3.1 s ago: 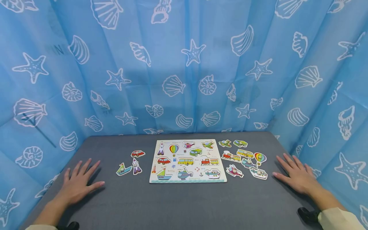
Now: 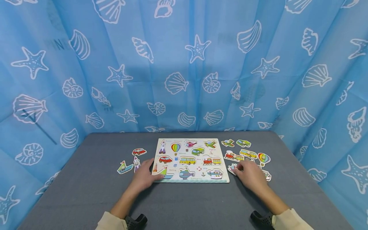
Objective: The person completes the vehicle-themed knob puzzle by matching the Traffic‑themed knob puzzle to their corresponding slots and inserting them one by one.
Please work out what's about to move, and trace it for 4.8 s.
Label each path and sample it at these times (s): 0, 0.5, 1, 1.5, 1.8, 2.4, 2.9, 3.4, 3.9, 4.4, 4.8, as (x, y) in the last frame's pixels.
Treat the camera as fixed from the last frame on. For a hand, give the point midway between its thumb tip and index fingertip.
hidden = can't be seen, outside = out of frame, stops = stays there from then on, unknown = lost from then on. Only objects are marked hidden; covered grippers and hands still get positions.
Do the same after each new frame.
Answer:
pink helicopter puzzle piece: (235, 170) (230, 158) (217, 147) (205, 144) (199, 144) (193, 143) stops
right hand: (239, 172) (233, 160) (220, 148) (208, 145) (203, 144) (195, 143) (193, 144) (192, 144) (196, 142) (209, 141) (218, 141)

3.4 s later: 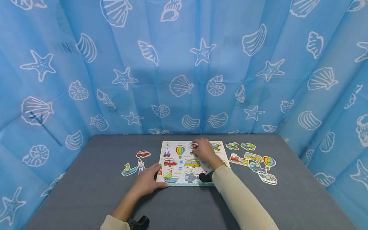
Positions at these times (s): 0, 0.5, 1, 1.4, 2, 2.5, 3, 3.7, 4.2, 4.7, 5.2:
green airplane puzzle piece: (233, 146) (233, 146) (233, 146) (233, 146) (233, 146) (232, 147) (231, 145) (222, 144) (218, 145) (215, 146) (215, 146)
right hand: (196, 147) (200, 145) (213, 143) (222, 143) (233, 144) (236, 145) (236, 143) (225, 143) (220, 145) (218, 146) (217, 146)

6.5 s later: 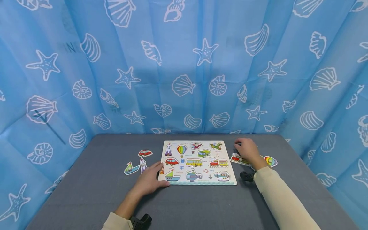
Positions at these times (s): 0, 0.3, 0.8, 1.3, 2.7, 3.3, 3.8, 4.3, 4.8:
green van puzzle piece: (251, 146) (251, 146) (248, 146) (247, 148) (217, 150) (207, 152) (204, 153) stops
right hand: (239, 144) (245, 145) (251, 145) (253, 148) (221, 150) (208, 153) stops

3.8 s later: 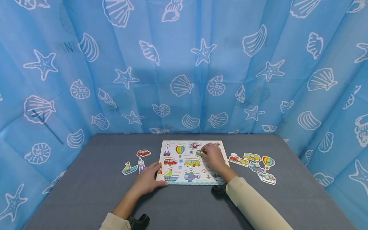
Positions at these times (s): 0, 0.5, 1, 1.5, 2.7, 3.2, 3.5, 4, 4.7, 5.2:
right hand: (204, 153) (204, 153) (204, 153) (204, 153) (221, 157) (234, 162) (240, 162) (245, 160) (242, 159) (236, 158)

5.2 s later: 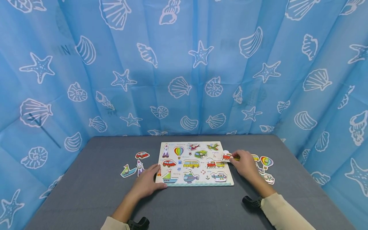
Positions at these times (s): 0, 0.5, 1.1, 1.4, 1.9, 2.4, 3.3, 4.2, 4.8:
red and yellow train puzzle piece: (231, 157) (223, 162) (217, 164) stops
right hand: (235, 158) (226, 162) (221, 164) (220, 164) (218, 164) (218, 165) (234, 156) (253, 157) (251, 154)

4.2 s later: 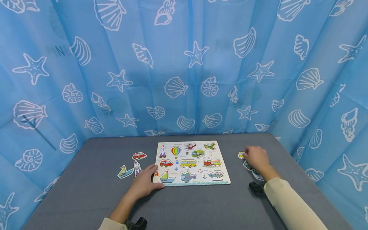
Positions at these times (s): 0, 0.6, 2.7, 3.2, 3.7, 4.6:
yellow bus puzzle piece: (246, 155) (243, 153) (198, 159) (194, 160) (189, 162) (187, 163)
right hand: (248, 155) (247, 153) (202, 157) (199, 159) (193, 161) (191, 161)

